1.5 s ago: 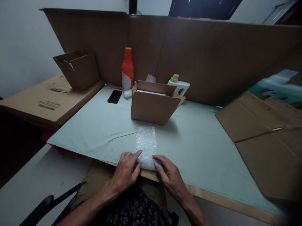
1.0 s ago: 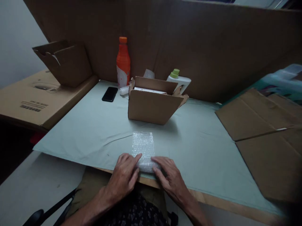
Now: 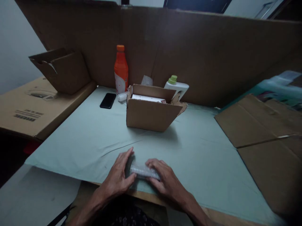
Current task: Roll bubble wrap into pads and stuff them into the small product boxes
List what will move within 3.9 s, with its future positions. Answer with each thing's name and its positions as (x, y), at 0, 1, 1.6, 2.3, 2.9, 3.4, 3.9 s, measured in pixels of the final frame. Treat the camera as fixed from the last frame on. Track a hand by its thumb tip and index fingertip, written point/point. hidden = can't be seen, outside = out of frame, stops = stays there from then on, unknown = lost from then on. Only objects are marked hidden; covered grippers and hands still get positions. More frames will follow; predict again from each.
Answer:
small bubble wrap pad: (143, 171) (174, 107) (169, 110) (169, 110) (169, 110) hidden hidden
cardboard box with white carton: (152, 110) (151, 119) (149, 118) (132, 136) (126, 129) (24, 101) hidden
left hand: (134, 170)/(136, 152) (134, 119)/(140, 122) (123, 136)/(113, 118) (112, 157)/(108, 144) (105, 156)/(95, 128) (29, 119)/outside unknown
right hand: (150, 174)/(148, 169) (180, 101)/(179, 102) (184, 123)/(185, 116) (154, 148)/(155, 141) (141, 140)/(142, 134) (110, 130)/(108, 120) (112, 135)/(108, 130)

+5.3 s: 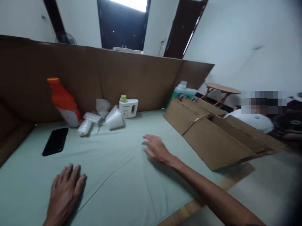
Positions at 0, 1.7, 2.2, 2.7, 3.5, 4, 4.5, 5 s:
cardboard box with red snack packet: (226, 141) (135, 139) (140, 132) (138, 133) (138, 130) (137, 130) (126, 124) (126, 124)
large bubble wrap sheet: (114, 119) (114, 119) (116, 110) (109, 122) (69, 192) (69, 192) (69, 192) outside
left hand: (82, 176)/(78, 167) (102, 164)/(102, 144) (117, 111)/(113, 109) unknown
right hand: (145, 148)/(143, 144) (154, 140)/(148, 142) (152, 145)/(151, 143) (151, 149)/(149, 143) (151, 146)/(151, 140) (145, 150)/(148, 139) (141, 147)/(140, 144) (77, 170)/(74, 164)

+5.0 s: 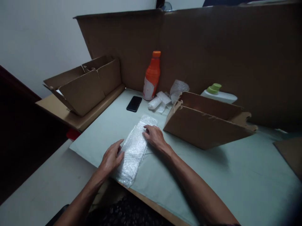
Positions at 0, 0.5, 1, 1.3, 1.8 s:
large bubble wrap sheet: (134, 151) (129, 155) (133, 149) stops
left hand: (122, 152)/(123, 140) (119, 164)/(122, 151) (119, 157)/(122, 146) (119, 159)/(119, 148) (117, 153)/(118, 145)
right hand: (144, 133)/(143, 128) (146, 130)/(146, 127) (149, 158)/(143, 146) (129, 198)/(122, 176) (131, 173)/(125, 170)

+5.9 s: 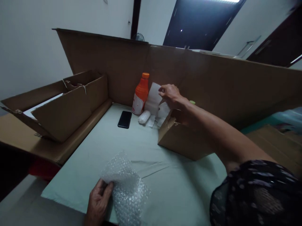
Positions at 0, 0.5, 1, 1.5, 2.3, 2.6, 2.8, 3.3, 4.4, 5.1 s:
large bubble wrap sheet: (126, 188) (113, 189) (148, 203) outside (199, 196) (193, 200) (195, 202) (195, 202) (195, 202) (205, 204)
narrow bubble wrap sheet: (154, 99) (169, 164) (169, 223) (169, 223) (153, 206) (151, 204) (147, 203) (149, 211) (176, 203) (177, 204)
left hand: (114, 182)/(113, 184) (101, 187)/(100, 189) (148, 212)/(137, 191) outside (140, 189)/(134, 187) (138, 184)/(138, 186) (140, 182)/(134, 167) (151, 190)/(138, 164) (162, 177)/(162, 162) (178, 207)/(179, 196)
right hand: (158, 95)/(157, 93) (194, 194)/(184, 193) outside/(189, 215) (209, 211)/(192, 196) (207, 194)/(206, 172) (205, 199)/(200, 178) (212, 201)/(210, 183) (195, 222)/(184, 194) (191, 205)/(186, 190) (211, 204)/(214, 209)

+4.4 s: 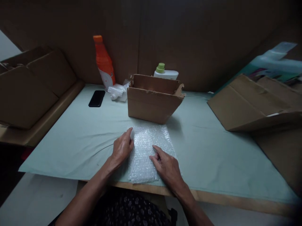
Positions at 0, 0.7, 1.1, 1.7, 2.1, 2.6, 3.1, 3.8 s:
large bubble wrap sheet: (159, 148) (158, 152) (134, 154) (134, 153) (136, 150) (132, 153) (129, 151) (141, 154)
left hand: (129, 140)/(131, 129) (139, 158)/(143, 151) (121, 141)/(123, 131) (127, 167)/(132, 152) (129, 160)/(131, 144) (127, 163)/(132, 149) (118, 153)/(116, 142) (131, 151)/(123, 136)
right hand: (151, 156)/(150, 146) (166, 151)/(170, 155) (135, 158)/(131, 151) (144, 167)/(137, 165) (146, 167)/(142, 160) (141, 160)/(137, 155) (134, 152)/(133, 143) (150, 152)/(148, 145)

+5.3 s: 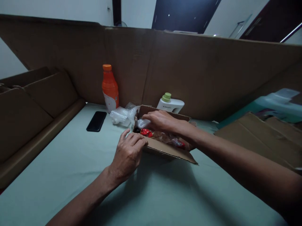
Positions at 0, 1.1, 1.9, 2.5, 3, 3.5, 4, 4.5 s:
cardboard box with red snack packet: (163, 138) (200, 147) (90, 159) (36, 122) (23, 132) (48, 112) (69, 99) (77, 106)
large bubble wrap sheet: (143, 124) (170, 133) (170, 133) (170, 133) (170, 133) (170, 133) hidden hidden
black smartphone: (97, 121) (97, 121) (97, 121) (97, 121) (96, 112) (104, 124) (102, 126) (100, 130)
left hand: (141, 143)/(147, 144) (167, 172)/(154, 137) (71, 204)/(33, 181) (58, 145)/(0, 144) (50, 153)/outside (65, 132)/(24, 127) (83, 116)/(60, 111) (102, 140)/(100, 133)
right hand: (150, 124)/(143, 121) (201, 166)/(204, 158) (114, 161)/(116, 146) (90, 157)/(84, 149) (87, 126)/(84, 120) (91, 141)/(89, 134) (91, 145)/(90, 135) (119, 153)/(117, 146)

